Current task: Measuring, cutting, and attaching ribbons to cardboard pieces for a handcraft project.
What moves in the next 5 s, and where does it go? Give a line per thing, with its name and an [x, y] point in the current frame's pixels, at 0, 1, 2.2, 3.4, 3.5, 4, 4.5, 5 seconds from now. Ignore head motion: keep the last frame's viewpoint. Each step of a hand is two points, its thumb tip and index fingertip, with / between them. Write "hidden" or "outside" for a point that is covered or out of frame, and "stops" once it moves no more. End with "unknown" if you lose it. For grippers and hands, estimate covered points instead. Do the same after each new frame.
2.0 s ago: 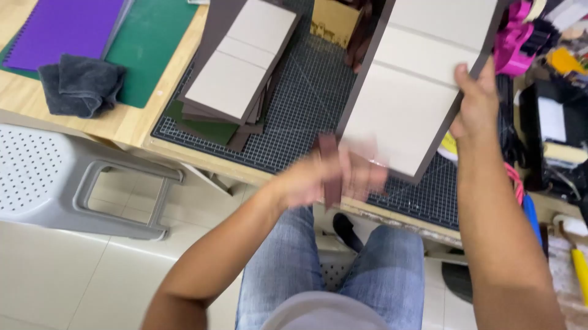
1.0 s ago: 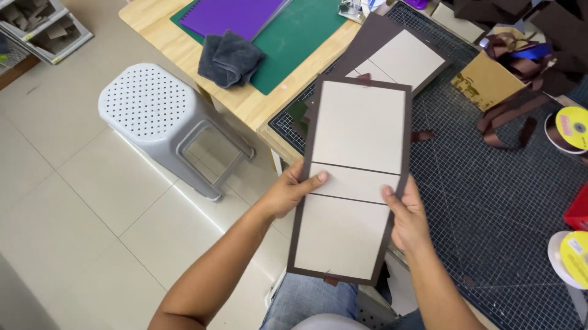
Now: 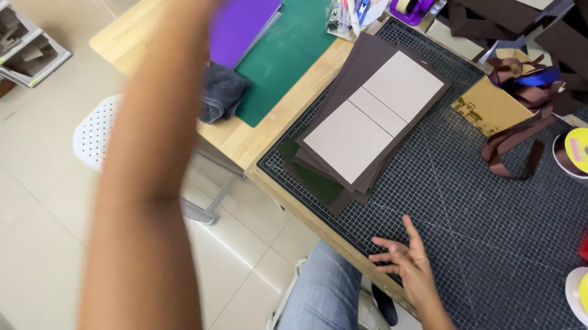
brown cardboard cover with attached ribbons: [253, 102] [276, 95] stops
brown cardboard cover with cream panels: [375, 114] [375, 114] [378, 116] [495, 249] [504, 245] [503, 232] stops
dark gray cloth: [221, 92] [205, 89] [202, 72] hidden hidden hidden hidden hidden
white ribbon spool with yellow label: [580, 293] [580, 293] [580, 293] [580, 293] [580, 293] [580, 293] outside outside
left hand: [258, 22]/outside [261, 91]/[245, 64] [332, 162]/[313, 117] [452, 326]/[454, 271] [457, 322]/[461, 259] [449, 300]/[453, 243] [443, 296]/[452, 246] [442, 296]/[450, 245]
right hand: [394, 246]/[408, 216] [386, 253]/[403, 222] [402, 189]/[399, 180] outside/[571, 327] outside outside outside outside

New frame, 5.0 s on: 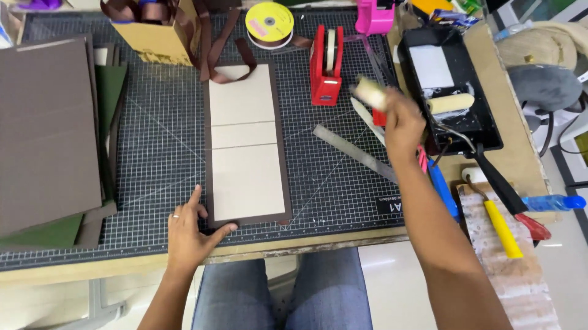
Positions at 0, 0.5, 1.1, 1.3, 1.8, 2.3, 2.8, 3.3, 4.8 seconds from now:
white ribbon spool with yellow label: [370, 93] [348, 90] stops
steel ruler: [367, 160] [366, 159] [360, 176] [358, 183] [361, 185] [321, 185] [319, 205] [318, 207] [322, 204]
small black-handled scissors: [392, 159] [385, 148] stops
small brown ribbon scrap: [285, 222] [285, 222] [285, 222] [285, 222] [282, 235] hidden hidden hidden hidden
left hand: [234, 228]/[197, 187] [234, 223]/[194, 182] [234, 225]/[188, 185] [247, 235]/[222, 201] [273, 285]/[284, 272] [294, 299]/[307, 285] [248, 225]/[237, 198] [248, 216]/[241, 191] [258, 217]/[251, 192]
right hand: [389, 101]/[384, 99] [348, 137]/[357, 126] [341, 182]/[340, 163] [341, 189]/[337, 169] [339, 188]/[337, 174] [303, 193]/[299, 173] [291, 216]/[285, 202] [326, 209]/[323, 198] [328, 206]/[327, 194]

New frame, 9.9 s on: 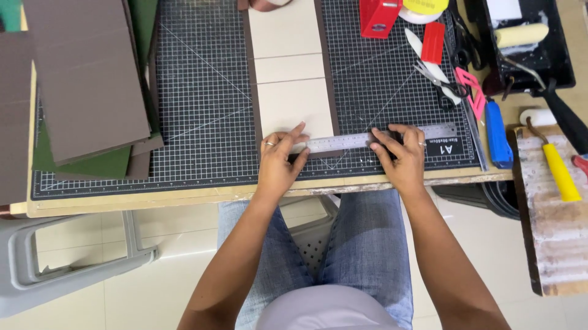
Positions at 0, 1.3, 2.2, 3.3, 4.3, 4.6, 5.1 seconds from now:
brown ribbon strip: [266, 6] [324, 57] [361, 159] [412, 147] [385, 194] [389, 209] [377, 206]
left hand: [307, 151]/[305, 125] [321, 60]/outside [316, 114]/[289, 79] [318, 151]/[289, 116] [389, 181]/[396, 171] [367, 208]/[380, 204] [356, 207]/[367, 213]
right hand: [373, 144]/[374, 131] [355, 166]/[377, 121] [397, 184]/[395, 177] [533, 147]/[529, 133] [384, 195]/[382, 191] [512, 133]/[515, 126] [560, 51]/[558, 51]

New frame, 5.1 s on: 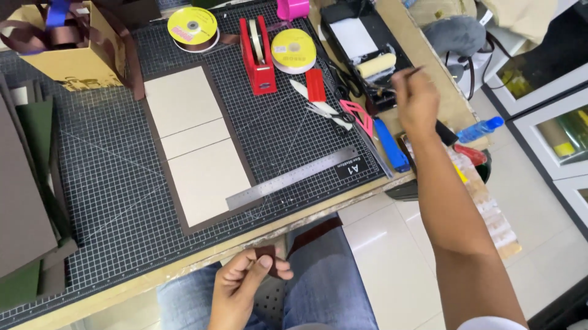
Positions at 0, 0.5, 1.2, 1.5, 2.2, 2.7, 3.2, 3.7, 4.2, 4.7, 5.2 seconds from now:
brown ribbon strip: [289, 248] [288, 231] [289, 228] [271, 238] [249, 276] [235, 275] [224, 270] [220, 271] [217, 279] [223, 270] [227, 258]
long thin glue brush: [404, 77] [367, 34] [384, 35] [389, 41] [313, 249] [275, 261] [276, 248] [282, 238] [276, 240] [351, 114] [378, 44]
left hand: [267, 257]/[281, 258] [272, 244]/[282, 238] [270, 238]/[282, 234] [255, 234]/[263, 221] [240, 268]/[241, 247] [226, 268]/[227, 249] [225, 263]/[225, 246] [222, 261]/[225, 245] [217, 260]/[224, 246] [220, 257]/[229, 238] [226, 246]/[235, 232]
right hand: [398, 77]/[398, 77] [366, 28]/[368, 31] [378, 33]/[379, 38] [379, 38]/[380, 45] [274, 254]/[266, 250] [237, 267]/[227, 259] [238, 252]/[226, 249] [247, 244]/[237, 242] [245, 246]/[233, 244] [350, 109]/[339, 121] [370, 37]/[376, 49]

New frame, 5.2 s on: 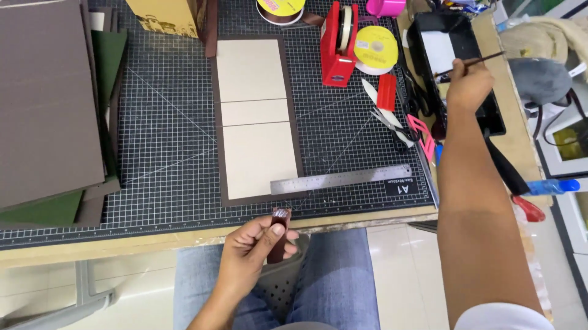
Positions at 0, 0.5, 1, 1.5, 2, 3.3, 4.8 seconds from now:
brown ribbon strip: [277, 242] [282, 236] [274, 254] [269, 257] [270, 258] [267, 263] [277, 249]
long thin glue brush: [469, 64] [478, 63] [384, 255] [362, 251] [351, 247] [367, 249] [477, 142]
left hand: [279, 230]/[288, 218] [283, 226]/[292, 213] [280, 242]/[283, 228] [272, 243]/[276, 227] [273, 244]/[277, 229] [269, 239]/[278, 228] [279, 245]/[273, 217]
right hand: [462, 54]/[463, 69] [493, 61]/[479, 65] [344, 242]/[331, 238] [326, 238]/[315, 233] [321, 235]/[310, 231] [334, 236]/[321, 233] [458, 138]/[475, 133]

